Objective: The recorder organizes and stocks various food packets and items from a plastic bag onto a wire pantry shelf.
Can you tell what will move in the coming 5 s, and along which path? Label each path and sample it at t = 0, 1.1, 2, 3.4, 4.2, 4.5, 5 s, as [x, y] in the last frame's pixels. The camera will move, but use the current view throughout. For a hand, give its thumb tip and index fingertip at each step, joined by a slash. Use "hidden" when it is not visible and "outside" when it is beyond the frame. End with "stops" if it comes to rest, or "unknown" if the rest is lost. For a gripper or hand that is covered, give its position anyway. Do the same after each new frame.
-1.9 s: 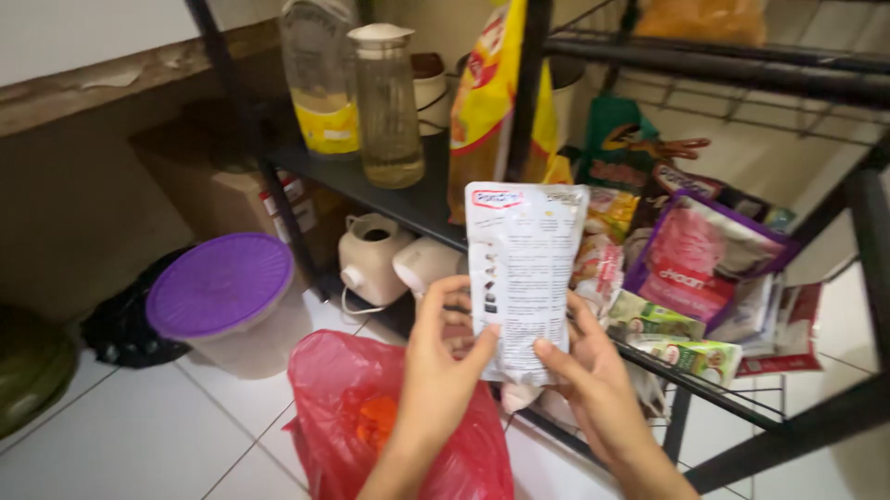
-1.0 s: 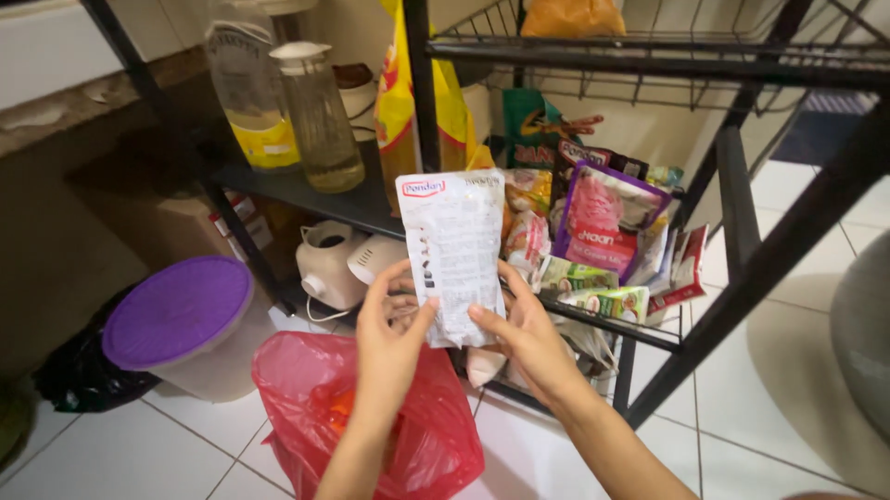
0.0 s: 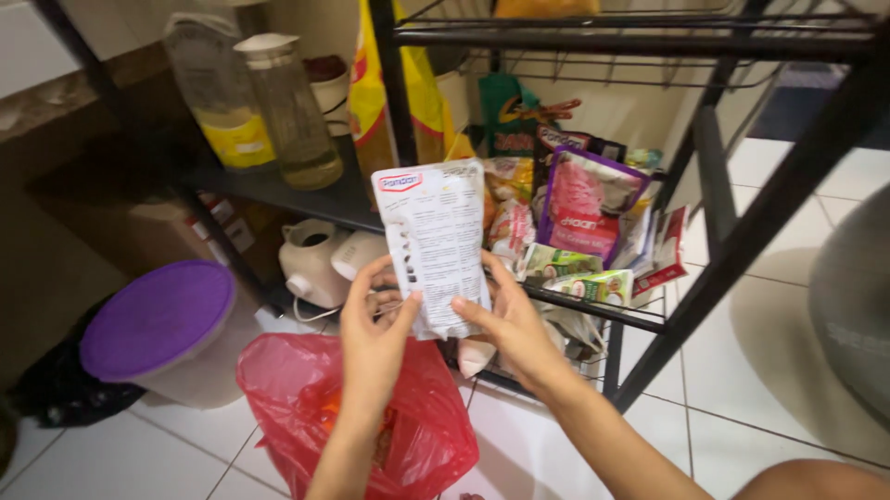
white Pondan brownie mix pouch: [435, 249] [441, 244] [507, 201] [499, 219] stops
left hand: [420, 298]/[397, 260] [427, 302]/[402, 261] [493, 277]/[454, 207] [486, 286]/[457, 233] [485, 285]/[458, 235] stops
right hand: [455, 304]/[465, 253] [470, 304]/[473, 249] [521, 271]/[541, 215] [507, 292]/[529, 224] [510, 292]/[530, 226] stops

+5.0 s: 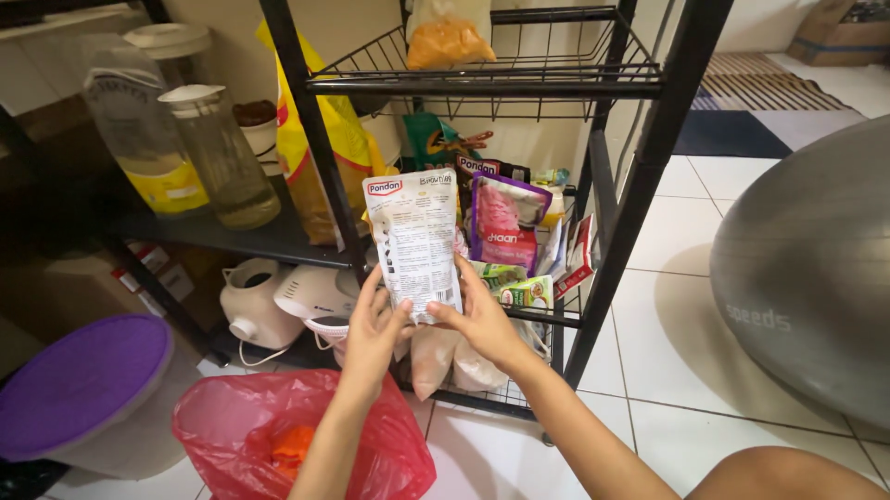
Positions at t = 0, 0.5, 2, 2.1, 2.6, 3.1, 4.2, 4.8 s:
white Pondan brownie mix pouch: [416, 244] [419, 244] [420, 258] [419, 257] [409, 263] [369, 282] [408, 308] [415, 313]
left hand: [409, 301]/[384, 263] [407, 305]/[382, 265] [403, 310]/[389, 277] [404, 310]/[390, 277] [408, 313]/[388, 280] [425, 320]/[393, 274] [384, 316]/[435, 307] [392, 322]/[448, 308]
right hand: [430, 308]/[446, 250] [430, 310]/[445, 250] [429, 311]/[441, 256] [429, 311]/[441, 254] [428, 312]/[439, 257] [412, 374]/[413, 304] [422, 359]/[450, 287] [431, 312]/[422, 283]

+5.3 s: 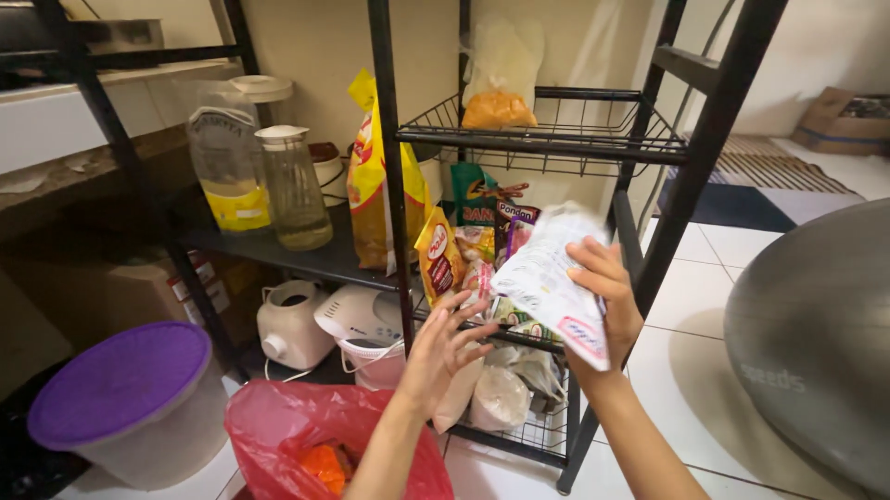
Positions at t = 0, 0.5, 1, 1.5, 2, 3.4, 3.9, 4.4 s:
white Pondan brownie mix pouch: [559, 282] [573, 202] [588, 202] [569, 214] [571, 212] [558, 209] stops
left hand: [442, 311]/[467, 292] [449, 319]/[469, 308] [449, 323]/[468, 313] [450, 324]/[466, 313] [449, 323]/[466, 313] [325, 310]/[339, 303] [287, 343]/[300, 332] [294, 349]/[306, 338]
right hand: [546, 284]/[578, 274] [573, 213]/[589, 200] [571, 228]/[588, 201] [582, 228]/[586, 219] [573, 217]/[587, 207] [364, 333]/[353, 308] [321, 342]/[316, 323] [321, 352]/[314, 331]

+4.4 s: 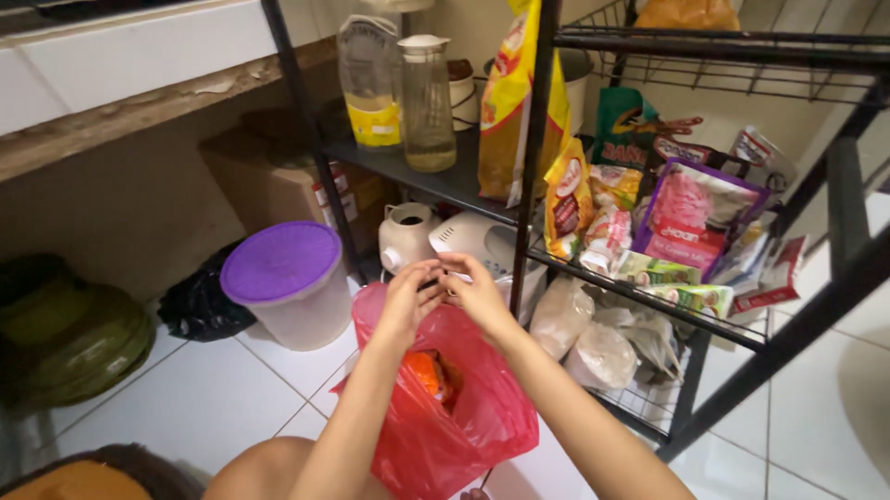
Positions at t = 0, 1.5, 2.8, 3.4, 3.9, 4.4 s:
red plastic bag: [442, 396] [442, 396] [481, 392] [446, 394] [436, 371] [418, 372]
left hand: [422, 270]/[433, 263] [439, 279]/[447, 274] [436, 320]/[424, 287] [423, 318]/[408, 306] [383, 319]/[376, 313] [375, 333]/[363, 323]
right hand: [447, 278]/[442, 257] [455, 294]/[449, 277] [522, 288]/[517, 280] [448, 357]/[444, 346] [430, 366]/[436, 362] [403, 449]/[380, 421]

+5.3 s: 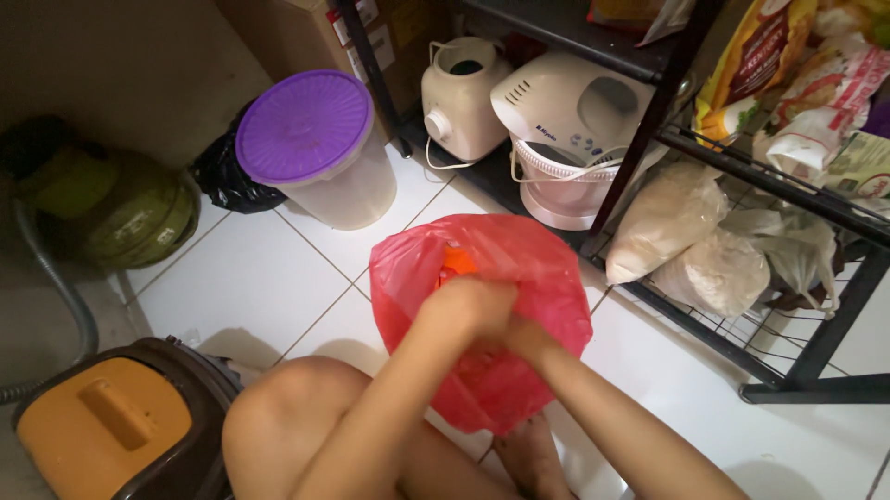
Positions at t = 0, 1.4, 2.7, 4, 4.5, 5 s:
red plastic bag: [481, 319] [476, 362] stops
clear bag of orange crackers: [477, 367] [617, 294] hidden hidden hidden outside
left hand: [494, 341]/[494, 320] [576, 359]/[598, 300] unknown
right hand: [435, 321]/[436, 293] [660, 246]/[627, 255] unknown

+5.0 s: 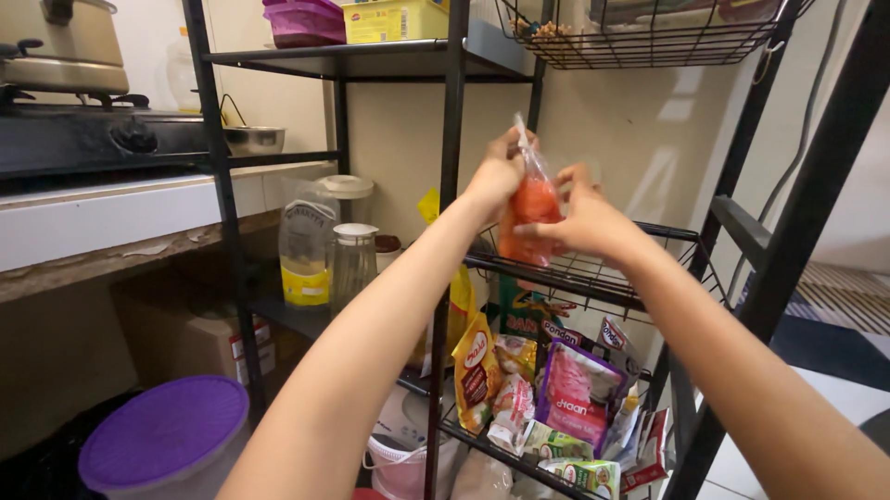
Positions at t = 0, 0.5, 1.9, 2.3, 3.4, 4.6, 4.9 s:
clear bag of orange crackers: [531, 215] [514, 227] [535, 247] [479, 284] hidden hidden hidden
clear bag of yellow macaroni: hidden hidden hidden hidden hidden outside [359, 499]
left hand: [527, 154]/[536, 135] [525, 165]/[532, 151] [519, 276]/[528, 229] outside outside outside outside/[370, 478]
right hand: [521, 232]/[561, 181] [502, 214]/[545, 186] [535, 273]/[532, 237] outside outside outside/[381, 485] [391, 447]/[384, 425]

